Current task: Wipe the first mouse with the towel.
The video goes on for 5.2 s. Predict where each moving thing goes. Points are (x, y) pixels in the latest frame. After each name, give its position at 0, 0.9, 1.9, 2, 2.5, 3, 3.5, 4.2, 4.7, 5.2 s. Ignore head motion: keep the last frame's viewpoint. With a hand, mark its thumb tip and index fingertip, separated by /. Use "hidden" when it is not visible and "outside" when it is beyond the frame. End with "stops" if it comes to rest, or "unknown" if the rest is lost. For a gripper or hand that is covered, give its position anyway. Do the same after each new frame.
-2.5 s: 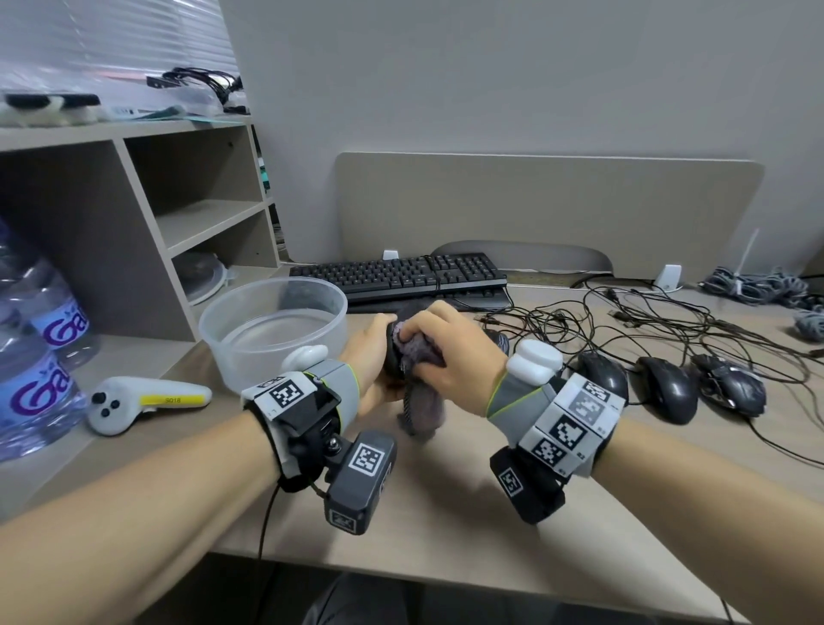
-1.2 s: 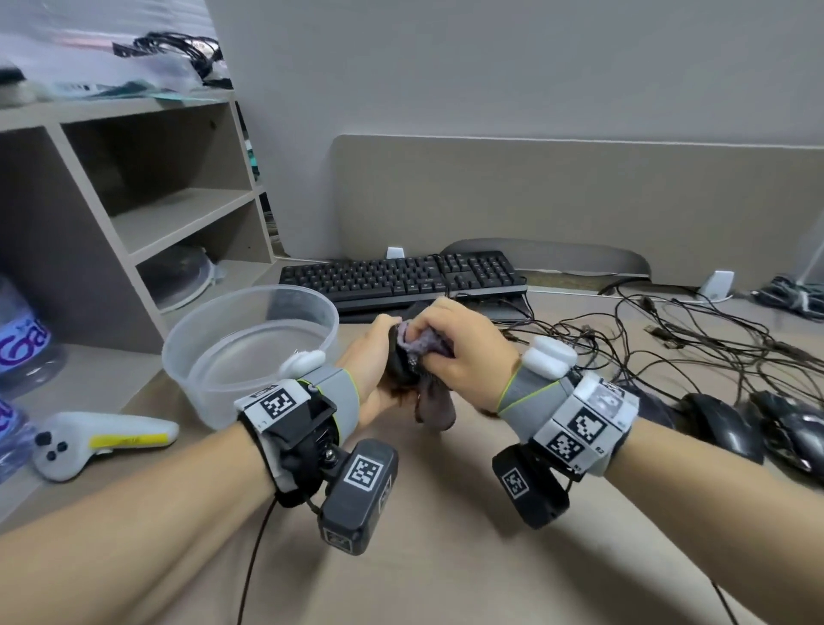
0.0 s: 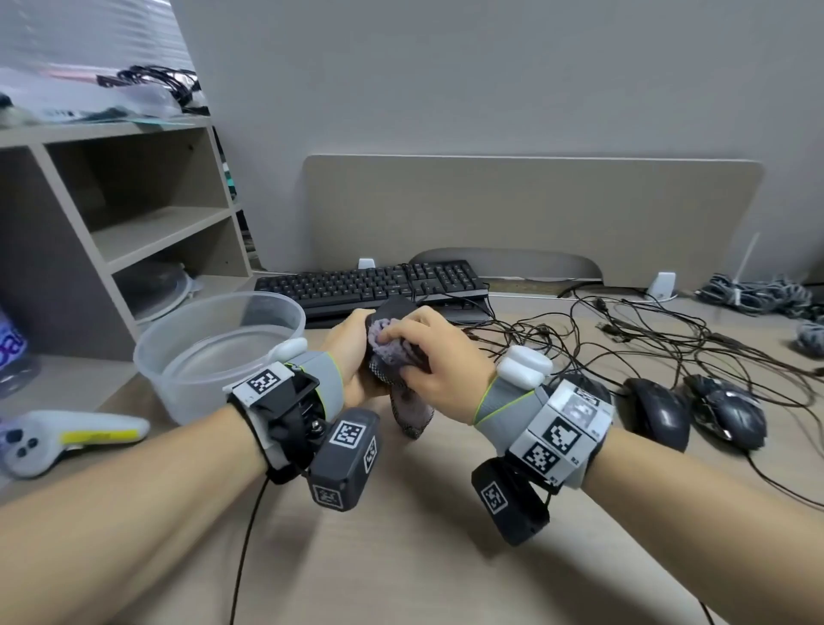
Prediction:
purple-gray towel: (402, 371) (415, 365) (436, 354) (432, 356) (432, 368) (430, 359) (415, 390) (428, 334) (428, 349) (406, 305)
black computer mouse: (384, 338) (388, 340) (396, 351) (394, 354) (395, 355) (393, 351) (387, 327) (397, 323) (394, 318) (376, 316)
left hand: (391, 328)/(403, 334) (395, 290)/(412, 333) (408, 354)/(401, 349) (410, 359)/(401, 349) (407, 362)/(403, 350) (410, 357)/(401, 349) (400, 384)/(396, 342) (415, 352)/(410, 323) (396, 353)/(388, 325) (401, 314)/(397, 317)
right hand: (407, 371)/(383, 343) (415, 345)/(419, 329) (442, 332)/(440, 321) (429, 332)/(423, 320) (433, 331)/(420, 321) (425, 325)/(418, 310) (404, 355)/(389, 343) (409, 312)/(404, 326) (422, 357)/(419, 353) (405, 325)/(400, 303)

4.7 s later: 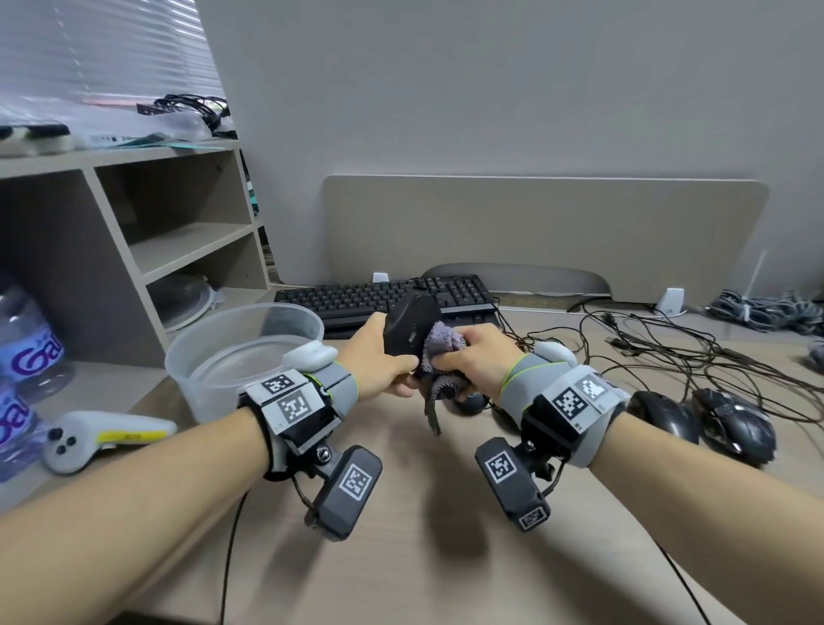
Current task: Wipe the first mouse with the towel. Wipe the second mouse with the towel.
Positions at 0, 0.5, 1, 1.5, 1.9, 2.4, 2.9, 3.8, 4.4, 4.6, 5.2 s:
purple-gray towel: (442, 358) (420, 316) (421, 321) (414, 335) (454, 309) (405, 344) (453, 357) (525, 340) (525, 336) (525, 337) (495, 333)
black computer mouse: (409, 329) (392, 326) (394, 334) (384, 338) (409, 343) (391, 349) (412, 363) hidden hidden hidden hidden
black wired mouse: (471, 402) (471, 402) (471, 402) (471, 402) (471, 402) (471, 402) (471, 402) (471, 402) (496, 365) (478, 354) (451, 334)
left hand: (411, 362)/(403, 335) (416, 324)/(412, 327) (416, 355)/(412, 320) (414, 351)/(409, 327) (415, 375)/(395, 324) (419, 382)/(399, 314) (416, 393)/(394, 328) (463, 401)/(426, 353) (500, 407)/(455, 367) (472, 381)/(430, 355) (446, 369)/(426, 324)
right hand: (435, 365)/(433, 362) (420, 335)/(415, 314) (435, 333)/(409, 310) (425, 348)/(398, 326) (456, 326)/(445, 304) (417, 336)/(394, 336) (449, 341)/(444, 353) (556, 334)/(521, 324) (551, 330)/(521, 324) (550, 332)/(519, 327) (516, 324)/(486, 316)

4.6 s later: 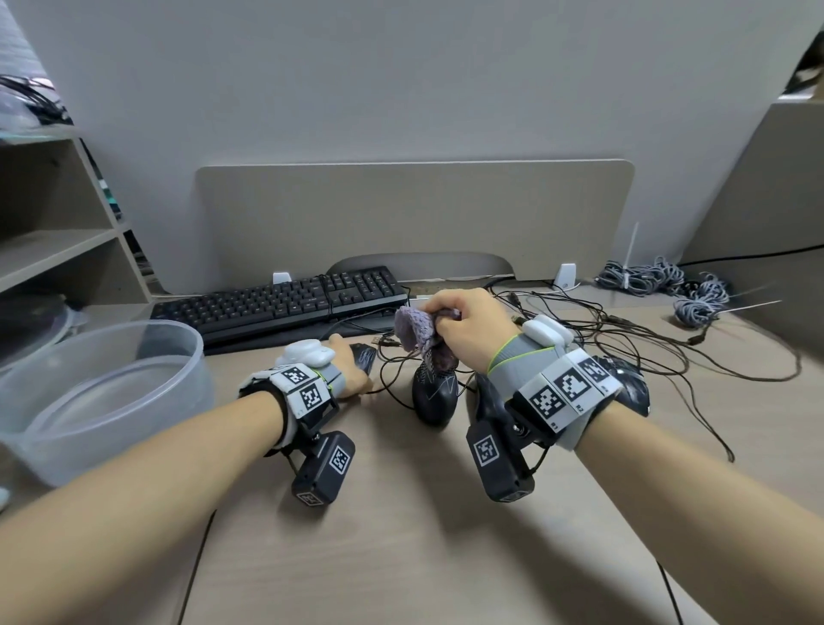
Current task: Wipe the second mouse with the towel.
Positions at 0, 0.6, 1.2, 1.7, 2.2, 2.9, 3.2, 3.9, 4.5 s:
purple-gray towel: (420, 331) (388, 331) (359, 348) (384, 342) (382, 347) (381, 350) (356, 351) (379, 351) (352, 357)
black wired mouse: (363, 358) (324, 342) (291, 358) (315, 350) (314, 342) (304, 347) (303, 363) (316, 364) (291, 359)
left hand: (378, 380)/(334, 358) (343, 374)/(320, 327) (353, 384)/(333, 331) (356, 373)/(352, 346) (357, 333)/(353, 339) (351, 372)/(328, 326) (360, 384)/(342, 326) (358, 387)/(345, 329) (349, 384)/(340, 327)
right hand: (444, 323)/(412, 321) (408, 318)/(377, 313) (354, 340)/(345, 330) (387, 341)/(384, 328) (375, 347)/(379, 337) (388, 346)/(374, 326) (367, 345)/(339, 337) (383, 332)/(366, 332) (349, 360)/(340, 349)

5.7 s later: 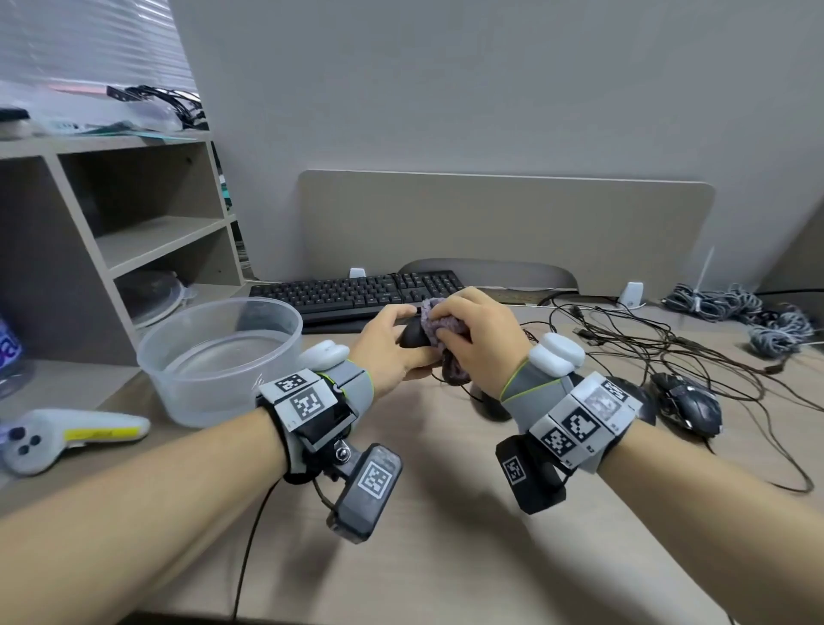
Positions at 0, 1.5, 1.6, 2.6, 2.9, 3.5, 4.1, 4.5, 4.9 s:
purple-gray towel: (444, 335) (432, 349) (441, 342) (428, 344) (470, 346) (466, 343) (438, 352) (435, 355) (446, 359)
left hand: (437, 361)/(423, 319) (427, 371)/(431, 323) (428, 370)/(427, 321) (438, 369)/(437, 336) (424, 339)/(423, 316) (424, 332)/(407, 319) (413, 304)/(422, 315) (423, 306)/(431, 329) (416, 311)/(430, 327)
right hand: (445, 335)/(429, 324) (431, 337)/(408, 336) (446, 330)/(421, 326) (420, 337)/(412, 336) (469, 333)/(457, 328) (467, 333)/(451, 324) (431, 348)/(427, 332) (405, 365)/(440, 336) (424, 372)/(449, 341)

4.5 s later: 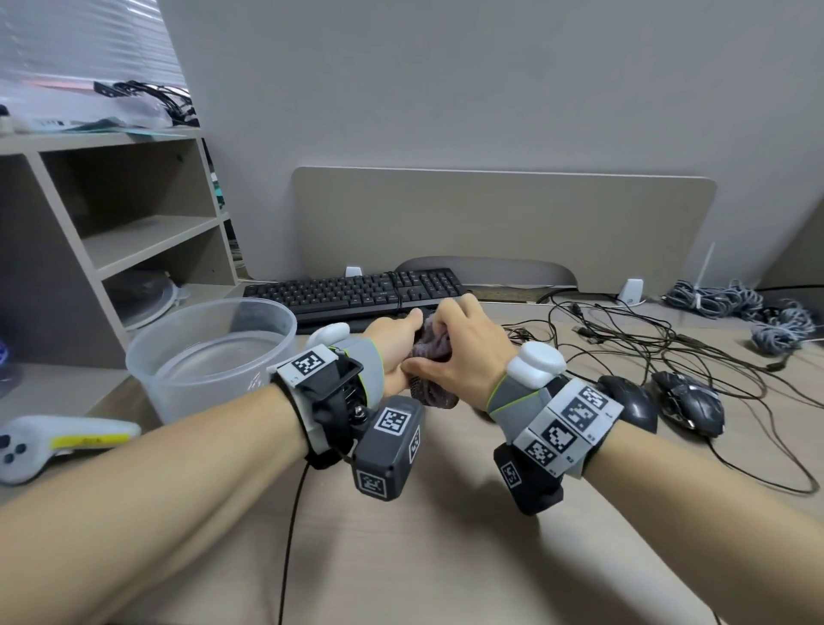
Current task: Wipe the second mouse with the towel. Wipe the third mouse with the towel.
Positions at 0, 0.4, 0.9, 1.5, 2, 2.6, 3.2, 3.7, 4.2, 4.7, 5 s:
purple-gray towel: (433, 357) (444, 361) (444, 342) (435, 357) (442, 360) (433, 382) (453, 327) (443, 348) (448, 386) (502, 351) (506, 348)
black wired mouse: (422, 327) (418, 339) (412, 346) (415, 334) (415, 342) (412, 353) (417, 345) (414, 330) (414, 332) (390, 348) (377, 357)
left hand: (420, 306)/(429, 329) (413, 311)/(427, 328) (418, 311)/(431, 336) (407, 313)/(426, 328) (403, 317)/(427, 334) (405, 326)/(426, 344) (403, 322)/(425, 346) (402, 306)/(424, 325) (404, 309)/(423, 326) (418, 405)/(385, 395) (418, 391)/(386, 382)
right hand: (402, 367)/(438, 337) (421, 374)/(447, 343) (437, 345)/(438, 332) (443, 340)/(429, 330) (450, 342)/(432, 334) (446, 362)/(427, 354) (462, 314)/(446, 305) (451, 331)/(442, 323) (444, 364)/(427, 361) (507, 341)/(493, 333) (510, 343)/(498, 333)

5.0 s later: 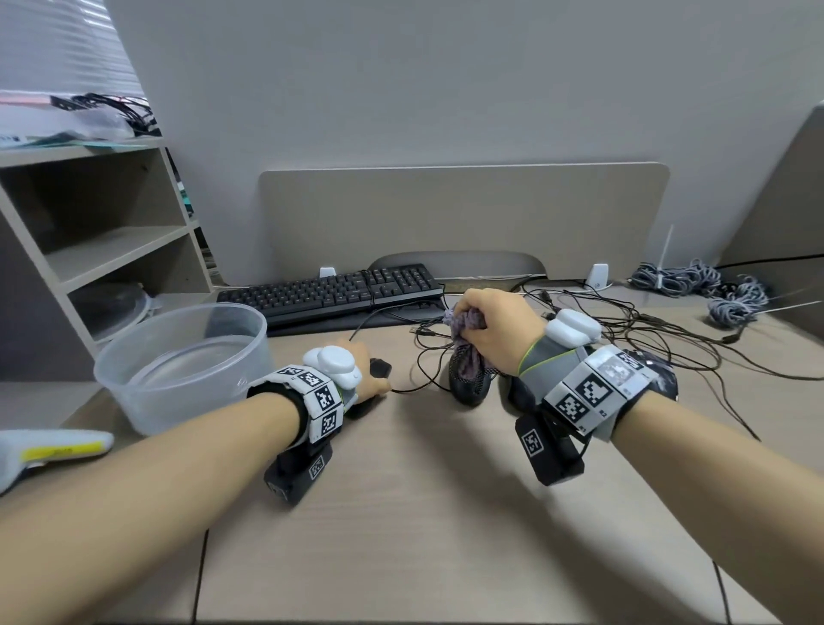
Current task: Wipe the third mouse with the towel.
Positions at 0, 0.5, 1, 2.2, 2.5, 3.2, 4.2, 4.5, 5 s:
purple-gray towel: (465, 335) (504, 333) (517, 337) (427, 341) (427, 307) (412, 320) (402, 319) (436, 331) (420, 318)
black wired mouse: (343, 352) (325, 367) (325, 367) hidden hidden hidden hidden hidden hidden
black wired mouse: (469, 380) (475, 370) (474, 358) (409, 315) (408, 334) (386, 333) (374, 324) (396, 330) (392, 335)
left hand: (387, 384)/(355, 376) (481, 384)/(445, 389) (496, 380)/(457, 376) (435, 364)/(409, 319) (429, 367)/(409, 322) (419, 368)/(412, 332) (411, 357)/(399, 320) (416, 360)/(400, 313) (415, 363)/(404, 307)
right hand: (468, 330)/(456, 321) (510, 323)/(499, 314) (522, 328)/(512, 319) (431, 347)/(419, 351) (432, 328)/(413, 330) (426, 343)/(395, 344) (418, 325)/(384, 315) (440, 324)/(417, 314) (420, 334)/(411, 333)

